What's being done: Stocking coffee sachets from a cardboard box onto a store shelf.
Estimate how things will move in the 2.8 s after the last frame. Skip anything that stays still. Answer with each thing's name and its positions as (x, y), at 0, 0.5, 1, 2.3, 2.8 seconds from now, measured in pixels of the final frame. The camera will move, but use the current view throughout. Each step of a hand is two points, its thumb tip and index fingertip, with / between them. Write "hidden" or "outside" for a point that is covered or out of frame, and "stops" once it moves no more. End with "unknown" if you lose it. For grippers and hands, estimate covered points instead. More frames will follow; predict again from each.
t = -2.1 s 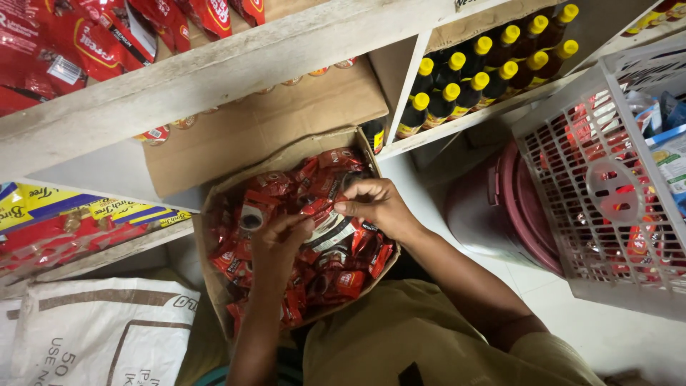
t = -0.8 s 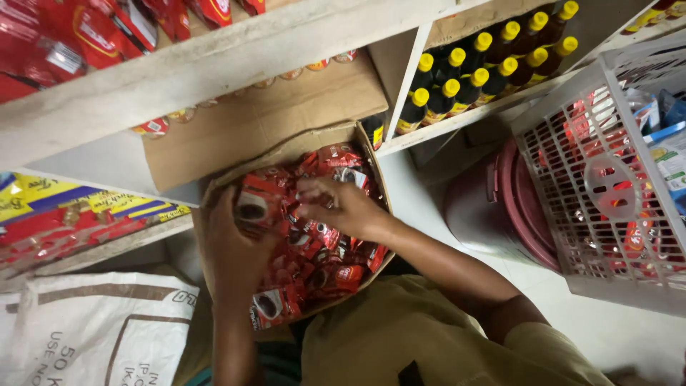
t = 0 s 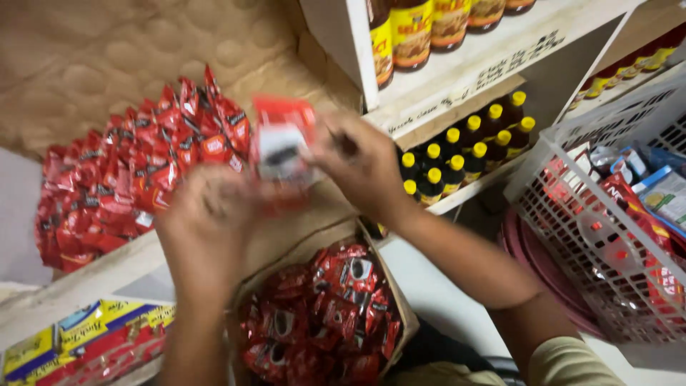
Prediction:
red coffee sachet with cup picture: (283, 152) (254, 79) (244, 104) (236, 106) (232, 102)
left hand: (249, 186)/(238, 185) (242, 70)/(234, 73) (241, 90)/(214, 92) (173, 79)/(172, 86) (193, 86)/(193, 85)
right hand: (307, 153)/(324, 155) (258, 65)/(265, 64) (252, 105)/(259, 112) (234, 96)/(238, 107) (235, 98)/(227, 95)

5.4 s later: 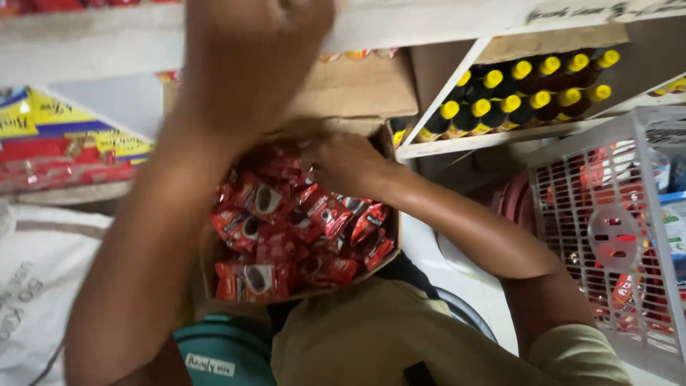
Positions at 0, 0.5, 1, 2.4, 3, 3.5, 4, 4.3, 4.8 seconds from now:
red coffee sachet with cup picture: (263, 198) (263, 198) (262, 188) (317, 155) (307, 145) (316, 155) outside outside outside
left hand: (327, 25)/(325, 25) (260, 148)/(263, 142) (242, 195)/(244, 151) (316, 159)/(305, 113) (250, 120)/(270, 132) (260, 110)/(277, 119) outside outside outside
right hand: (312, 173)/(310, 170) (272, 202)/(289, 200) (304, 181)/(309, 167) (346, 116)/(351, 132) (348, 154)/(360, 155) (384, 158)/(380, 152) outside outside outside

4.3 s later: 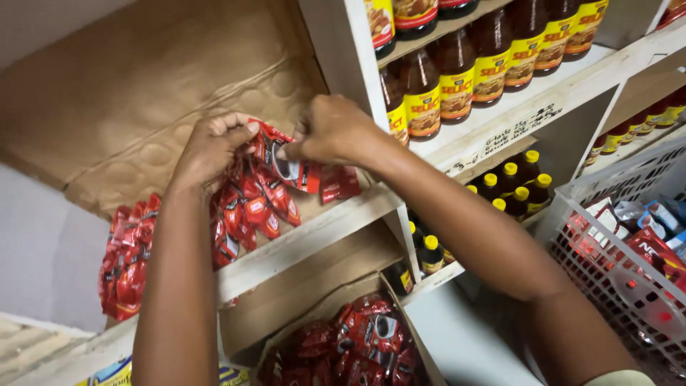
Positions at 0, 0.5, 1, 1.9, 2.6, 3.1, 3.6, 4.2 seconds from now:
red coffee sachet with cup picture: (283, 159) (286, 156) (259, 159) hidden hidden hidden hidden hidden
red coffee sachet: (340, 183) (340, 183) (340, 183) (340, 183) (340, 183) (340, 183) (317, 167) (293, 193)
left hand: (256, 127)/(263, 128) (250, 127)/(254, 117) (237, 152)/(244, 145) (280, 170)/(271, 140) (277, 176)/(273, 151) (279, 167)/(278, 154) (276, 175)/(280, 166) (270, 175)/(278, 158)
right hand: (284, 158)/(314, 149) (275, 143)/(291, 131) (266, 153)/(278, 153) (271, 155)/(278, 169) (276, 121)/(284, 125) (295, 137)/(294, 131) (314, 199)/(324, 192) (288, 189)/(301, 195)

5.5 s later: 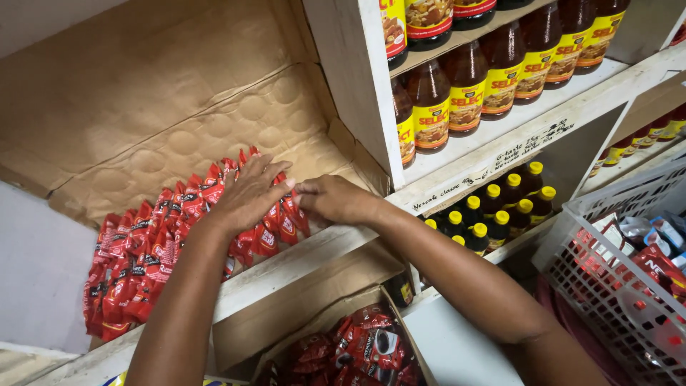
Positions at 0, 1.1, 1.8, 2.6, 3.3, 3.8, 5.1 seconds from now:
red coffee sachet: (296, 209) (291, 208) (297, 207) (288, 225) hidden hidden hidden
left hand: (291, 183)/(287, 163) (260, 164)/(270, 162) (280, 173)/(281, 168) (208, 212)/(227, 181) outside/(267, 379) outside outside
right hand: (297, 198)/(297, 204) (285, 196)/(295, 195) (300, 184)/(297, 185) (313, 167)/(300, 149) (318, 349)/(312, 342) outside outside

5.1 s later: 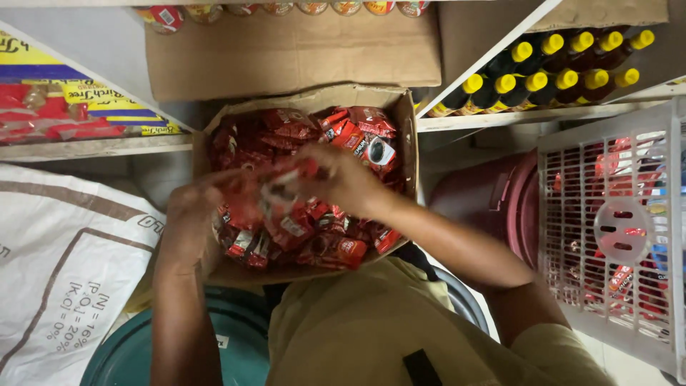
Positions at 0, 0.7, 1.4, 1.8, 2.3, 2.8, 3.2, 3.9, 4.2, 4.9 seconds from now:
red coffee sachet with cup picture: (274, 193) (323, 162) (353, 171) (340, 172) (340, 165) (350, 134) (331, 135) (315, 133) (317, 132) outside
left hand: (223, 184)/(241, 173) (311, 161)/(301, 146) (353, 197)/(350, 161) (323, 179)/(321, 166) (309, 164)/(293, 156) (354, 169)/(331, 122) (327, 161)/(321, 129) (315, 151)/(294, 117) (306, 151)/(290, 123) outside
right hand: (293, 191)/(290, 177) (337, 140)/(338, 143) (380, 141)/(365, 152) (358, 132)/(365, 147) (362, 121)/(358, 134) (372, 98)/(364, 126) (367, 105)/(364, 135) (366, 111)/(363, 124) (366, 116)/(363, 101) (516, 19)/outside

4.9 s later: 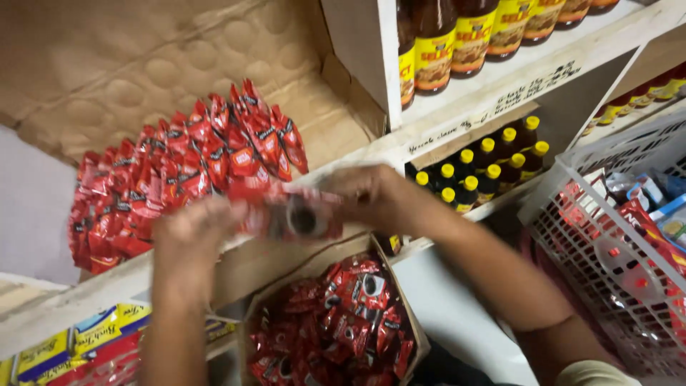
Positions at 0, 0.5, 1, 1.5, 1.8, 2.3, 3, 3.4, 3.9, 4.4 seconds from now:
red coffee sachet with cup picture: (287, 212) (283, 68) (285, 68) (276, 80) (277, 86) (274, 90) (268, 94) hidden hidden hidden
left hand: (239, 212)/(236, 209) (253, 42)/(256, 33) (248, 54)/(259, 57) (242, 68)/(254, 61) (246, 71)/(258, 62) (241, 80)/(255, 66) (197, 85)/(213, 65) (191, 196)/(186, 180) (269, 319)/(263, 313) (321, 366)/(306, 345)
right hand: (327, 213)/(314, 205) (307, 81)/(318, 77) (295, 88)/(298, 80) (273, 81)/(295, 87) (280, 85)/(283, 74) (282, 93)/(274, 81) (288, 76)/(289, 67) (328, 126)/(336, 139) (338, 287)/(328, 284) (371, 308)/(349, 307)

